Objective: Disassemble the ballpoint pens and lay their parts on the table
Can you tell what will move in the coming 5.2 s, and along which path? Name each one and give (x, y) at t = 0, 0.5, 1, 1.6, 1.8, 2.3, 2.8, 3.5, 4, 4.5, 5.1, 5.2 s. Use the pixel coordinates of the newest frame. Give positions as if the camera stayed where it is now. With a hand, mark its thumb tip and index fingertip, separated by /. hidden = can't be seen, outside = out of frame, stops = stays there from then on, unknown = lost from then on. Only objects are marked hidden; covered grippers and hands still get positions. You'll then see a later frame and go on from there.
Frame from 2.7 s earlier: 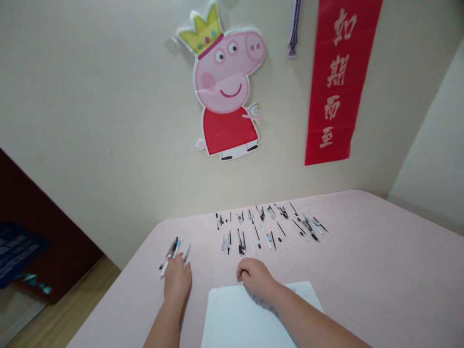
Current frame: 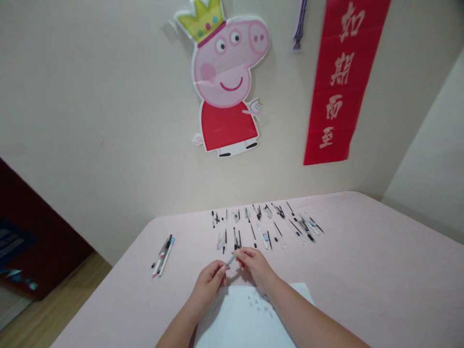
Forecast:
translucent gray pen barrel: (230, 261) (229, 259) (229, 259) (229, 260) (229, 260) (228, 261) (227, 262) (231, 258) (241, 247) (235, 255) (231, 260) (228, 268)
left hand: (228, 265)/(228, 274) (227, 269)/(225, 270) (224, 270)/(224, 271) (223, 270)/(225, 274) (225, 270)/(227, 269) (224, 272)/(225, 267) (224, 272)/(224, 268) (223, 270)/(227, 268) (217, 270)/(225, 263) (219, 266)/(223, 261) (221, 264)/(223, 261) (224, 265)/(225, 263)
right hand: (235, 253)/(232, 256) (237, 250)/(234, 250) (237, 250)/(233, 250) (236, 251)/(233, 251) (236, 251)/(233, 251) (236, 252)/(232, 252) (234, 253)/(231, 253) (237, 250)/(233, 250) (246, 241)/(243, 241) (238, 249)/(233, 250) (236, 252)/(231, 252) (231, 262)/(225, 262)

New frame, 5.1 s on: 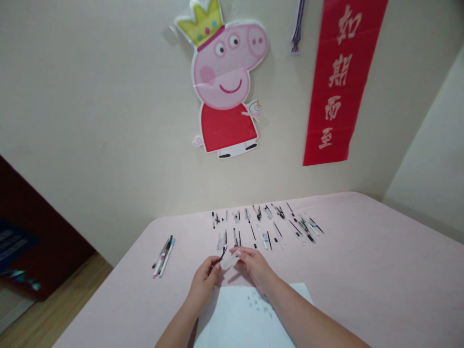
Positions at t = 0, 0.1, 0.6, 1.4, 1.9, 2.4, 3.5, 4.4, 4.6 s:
translucent gray pen barrel: (231, 260) (228, 268) (230, 261) (231, 259) (231, 261) (231, 261) (231, 261) (228, 269) (226, 268)
thin black ink refill: (221, 256) (223, 255) (232, 252) hidden hidden hidden hidden hidden hidden
small black pen tip: hidden hidden hidden (201, 250) (200, 249) (201, 252) (205, 245) (209, 243) (209, 243)
left hand: (221, 264)/(223, 261) (224, 265)/(225, 264) (223, 270)/(221, 268) (201, 252)/(203, 250) (198, 251)/(199, 251) (197, 251)/(197, 254) (194, 248)/(198, 248) (230, 254)/(229, 259) (228, 255)/(228, 260)
right hand: (236, 253)/(231, 253) (231, 263)/(224, 262) (239, 248)/(234, 246) (237, 251)/(232, 250) (237, 252)/(231, 252) (236, 252)/(231, 251) (236, 252)/(230, 252) (232, 261)/(225, 260) (231, 262)/(225, 261)

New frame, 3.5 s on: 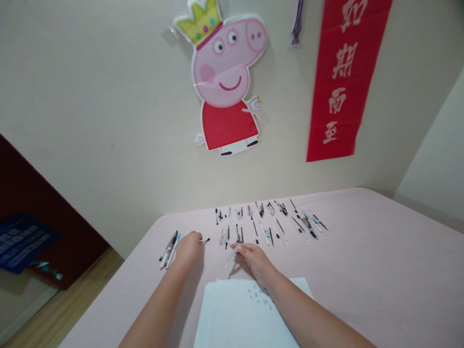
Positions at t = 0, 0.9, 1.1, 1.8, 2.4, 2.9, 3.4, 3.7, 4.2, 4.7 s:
translucent gray pen barrel: (232, 255) (228, 262) (227, 262) (226, 263) (225, 263) (225, 266) (200, 241) (203, 240) (206, 240) (207, 241)
left hand: (198, 243)/(201, 243) (231, 249)/(230, 254) (229, 249)/(229, 254) (226, 250)/(229, 251) (227, 248)/(229, 249) (228, 253)/(229, 253) (206, 240)/(207, 238) (206, 238)/(209, 239) (210, 241)/(208, 235) (210, 246)/(210, 232)
right hand: (236, 246)/(231, 247) (232, 255)/(226, 254) (231, 256)/(226, 255) (230, 261)/(224, 254) (234, 257)/(227, 246) (233, 259)/(223, 254) (233, 258)/(226, 247) stops

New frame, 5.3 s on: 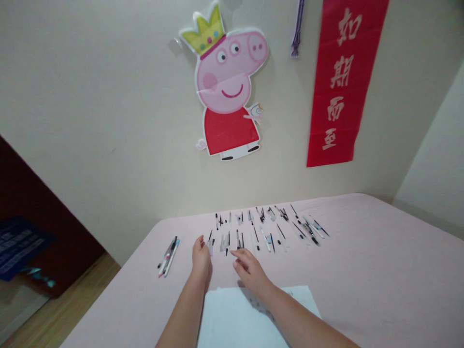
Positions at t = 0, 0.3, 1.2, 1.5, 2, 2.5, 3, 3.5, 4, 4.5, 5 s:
white pen barrel: (171, 260) (171, 260) (171, 260) (173, 258) (179, 259) (203, 252) (226, 271) stops
light blue pen cap: (178, 243) (178, 243) (178, 243) (180, 242) (187, 244) (212, 234) (238, 257) (227, 270) (230, 267) (236, 260) (235, 267)
right hand: (233, 263)/(228, 253) (234, 270)/(230, 278) (234, 274)/(228, 279) (234, 274)/(228, 279) (234, 275)/(228, 279) (234, 270)/(228, 267) (239, 251)/(239, 256) (227, 270)/(225, 269) (229, 267)/(227, 269) (236, 260)/(234, 258) (238, 269)/(235, 268)

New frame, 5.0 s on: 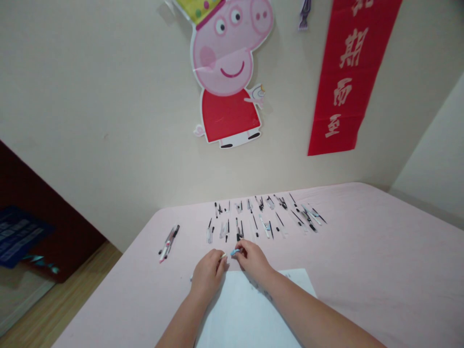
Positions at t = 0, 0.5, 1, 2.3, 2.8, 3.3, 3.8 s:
dark ink refill: hidden hidden hidden hidden hidden (232, 247) (243, 241)
left hand: (224, 258)/(226, 261) (222, 261)/(225, 260) (225, 263)/(230, 264) (225, 262)/(230, 262) (221, 258)/(226, 256) (224, 257)/(228, 255) (219, 255)/(222, 252)
right hand: (237, 254)/(235, 253) (239, 252)/(233, 248) (232, 256)/(231, 261) (235, 257)/(231, 256) (239, 251)/(233, 249) (234, 246)/(234, 248) (250, 231)/(248, 237)

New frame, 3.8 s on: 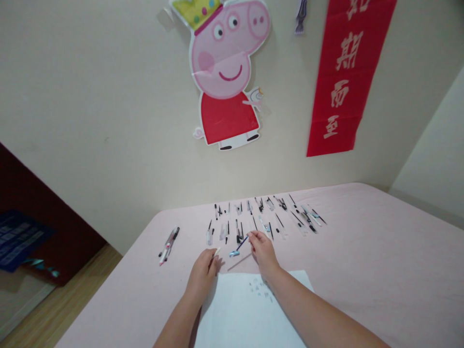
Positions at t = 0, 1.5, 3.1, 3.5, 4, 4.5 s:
white pen barrel: (216, 253) (227, 260) hidden (209, 204) stops
dark ink refill: (243, 243) (232, 267) hidden hidden hidden hidden
left hand: (219, 257)/(222, 254) (230, 251)/(230, 249) unknown
right hand: (249, 233)/(248, 239) (234, 249)/(230, 251) (239, 246)/(233, 236) (239, 244)/(234, 235) stops

